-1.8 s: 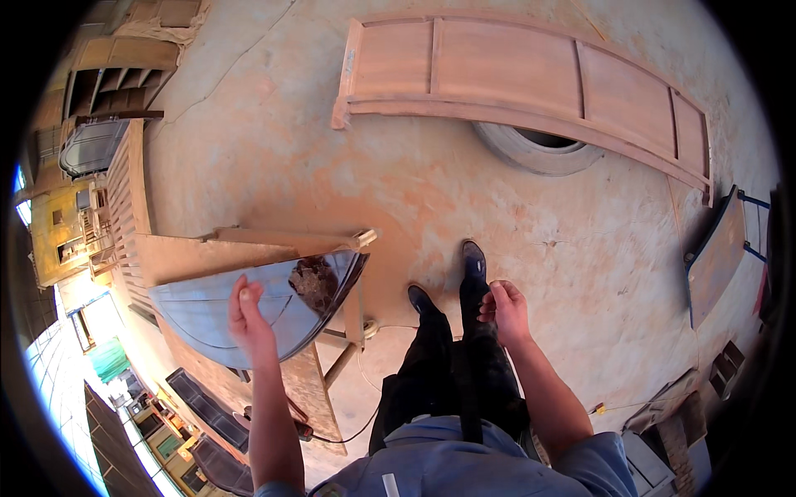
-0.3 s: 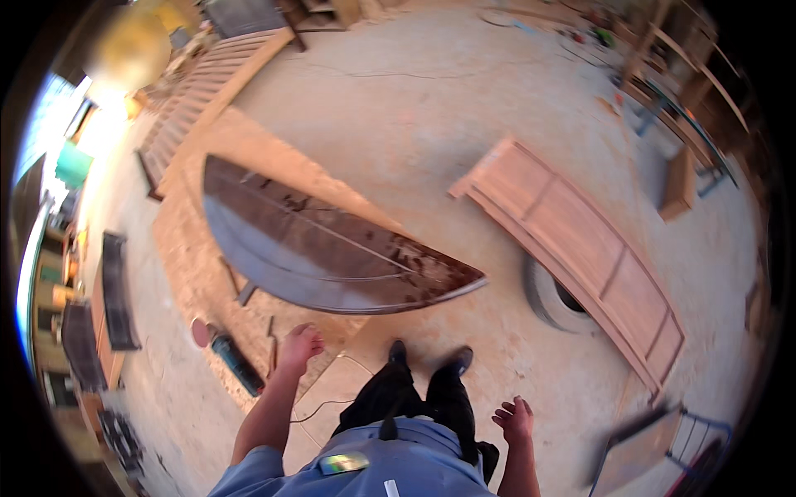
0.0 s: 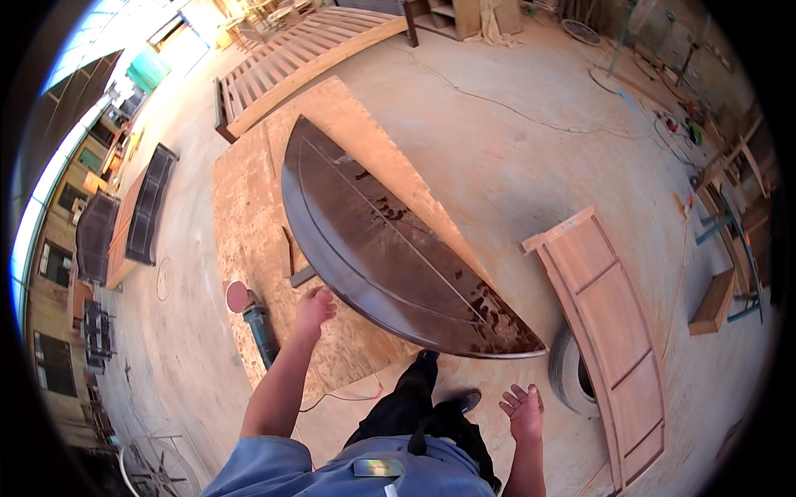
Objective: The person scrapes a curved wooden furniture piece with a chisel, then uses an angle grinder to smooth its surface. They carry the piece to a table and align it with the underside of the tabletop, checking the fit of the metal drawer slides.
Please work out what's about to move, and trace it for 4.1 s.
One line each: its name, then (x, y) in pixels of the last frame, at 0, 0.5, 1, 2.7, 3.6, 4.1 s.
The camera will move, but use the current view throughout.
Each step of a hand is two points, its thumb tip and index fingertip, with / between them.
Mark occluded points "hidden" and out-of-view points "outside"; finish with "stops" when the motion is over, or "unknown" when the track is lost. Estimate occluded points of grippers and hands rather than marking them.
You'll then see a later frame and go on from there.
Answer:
curved dark wooden table leaf: (379, 261) (376, 250) (361, 240) outside outside hidden
left hand: (326, 290)/(329, 290) (302, 229)/(306, 239) (273, 213)/(292, 214) (638, 435)/(631, 429) unknown
right hand: (534, 390)/(526, 385) (536, 353)/(518, 342) (533, 355)/(507, 343) outside outside outside

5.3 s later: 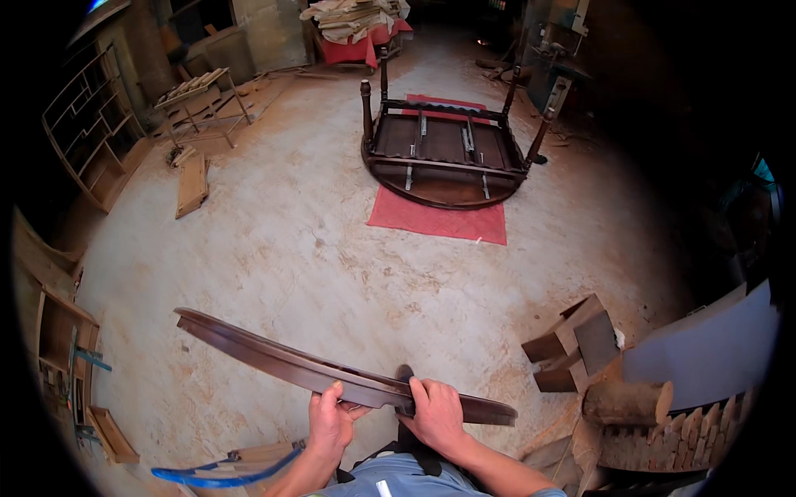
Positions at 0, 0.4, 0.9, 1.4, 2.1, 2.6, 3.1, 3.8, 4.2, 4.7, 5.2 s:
curved dark wooden table leaf: (336, 376) (285, 225) (289, 123) (288, 86) (291, 81) (326, 68) (377, 47) (447, 41) (459, 57) (448, 83) (444, 100)
left hand: (337, 388)/(343, 378) (254, 231)/(261, 233) (245, 145)/(240, 128) (254, 92)/(252, 91) (272, 77)/(269, 78) (305, 64)/(306, 61) (363, 41)/(367, 38) (437, 35)/(441, 33) (455, 50)/(458, 50) (452, 77)/(454, 78) (444, 89)/(447, 92)
right hand: (405, 414)/(413, 381) (319, 228)/(311, 209) (266, 136)/(259, 130) (260, 95)/(258, 90) (343, 91)/(348, 95) (365, 84)/(365, 89) (344, 94)/(346, 97) (352, 72)/(349, 76) (381, 72)/(377, 77) (399, 75)/(398, 77) (400, 94)/(399, 97)

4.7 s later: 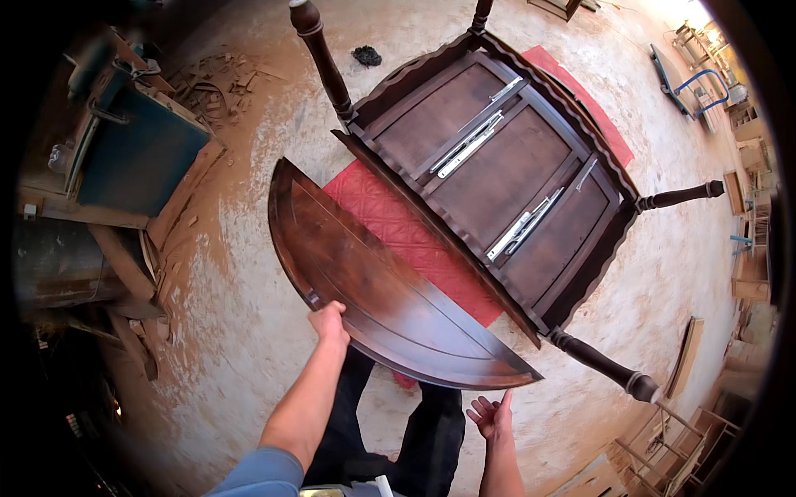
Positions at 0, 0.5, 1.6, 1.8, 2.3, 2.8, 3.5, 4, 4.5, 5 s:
curved dark wooden table leaf: (379, 292) (390, 285) (411, 256) (415, 266) (426, 273) (426, 274) (410, 258) (413, 255) (412, 254) (407, 251)
left hand: (341, 306)/(333, 300) (373, 307)/(356, 302) (394, 290)/(387, 282) (379, 280)/(375, 277) (381, 274)/(378, 274) (382, 272)/(381, 274) (388, 275)/(382, 272) (392, 272)/(384, 272) stops
right hand: (511, 391)/(491, 401) (489, 361)/(476, 363) (485, 337)/(478, 333) (481, 335)/(475, 333) (491, 335)/(487, 336) (494, 331)/(487, 332) (500, 338)/(493, 340) (514, 307)/(527, 297) (484, 287)/(506, 269) (486, 288)/(507, 269)

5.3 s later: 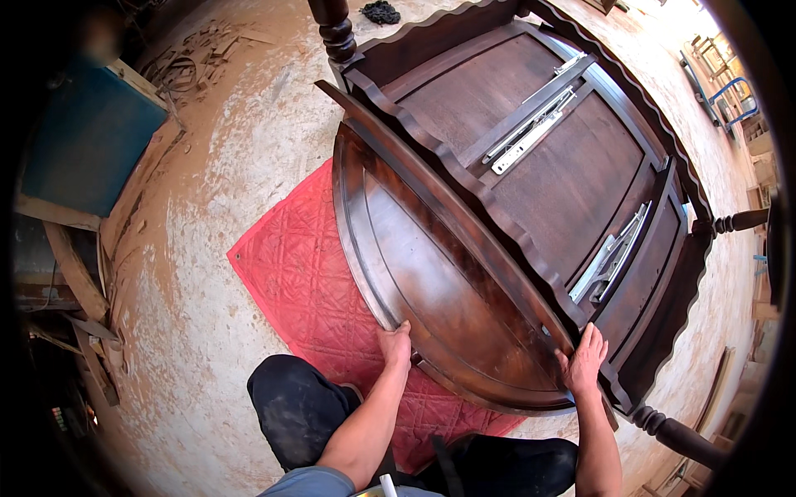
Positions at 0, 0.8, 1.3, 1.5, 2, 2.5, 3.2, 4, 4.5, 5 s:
curved dark wooden table leaf: (433, 292) (433, 290) (438, 288) (434, 302) (452, 308) stops
silver metal drawer slide: (592, 268) (592, 268) (592, 268) (592, 268) (592, 268) (592, 268) (588, 278) (542, 350) (543, 353) (536, 354)
left hand: (407, 320)/(393, 319) (407, 327)/(395, 325) (409, 325)/(403, 319) (400, 326)/(402, 327) (399, 310)/(370, 293) (505, 332)/(501, 323) (527, 305)/(527, 305) (499, 359)/(495, 369) (495, 365)/(487, 372) (500, 347)/(490, 352)

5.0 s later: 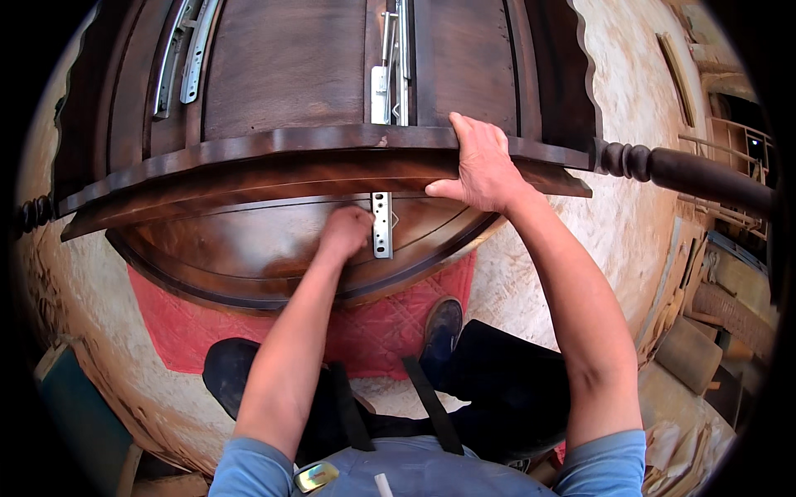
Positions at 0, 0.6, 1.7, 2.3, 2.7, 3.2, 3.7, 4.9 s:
silver metal drawer slide: (382, 209) (378, 205) (373, 200) (370, 109) (375, 107) (376, 102) (376, 111) (377, 205)
left hand: (370, 215)/(369, 226) (391, 229)/(373, 226) (402, 228)/(380, 198) (403, 219)/(384, 186) (402, 214)/(398, 194) (403, 199)/(396, 180) (403, 215)/(396, 193) (380, 224)/(380, 225)

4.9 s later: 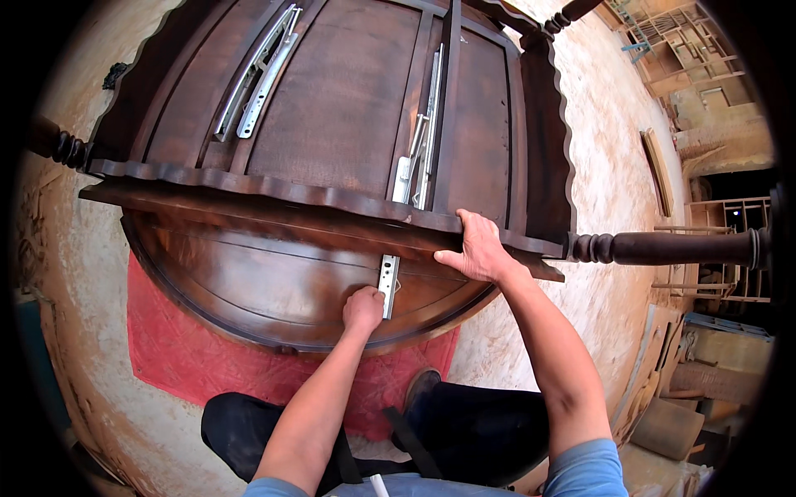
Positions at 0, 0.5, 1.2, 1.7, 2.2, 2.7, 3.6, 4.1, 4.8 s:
left hand: (380, 292)/(378, 295) (400, 295)/(374, 272) (398, 295)/(373, 272) (400, 306)/(374, 281) (400, 301)/(375, 281) (393, 305)/(390, 310) (393, 301)/(387, 310) (392, 311)/(389, 314) (329, 177)/(322, 185)
right hand: (438, 259)/(462, 210) (435, 251)/(461, 211) (436, 251)/(462, 211) (437, 253)/(462, 213) (438, 253)/(463, 212) (437, 253)/(462, 212) (436, 251)/(460, 213) (436, 251)/(460, 213) (418, 258)/(440, 204)

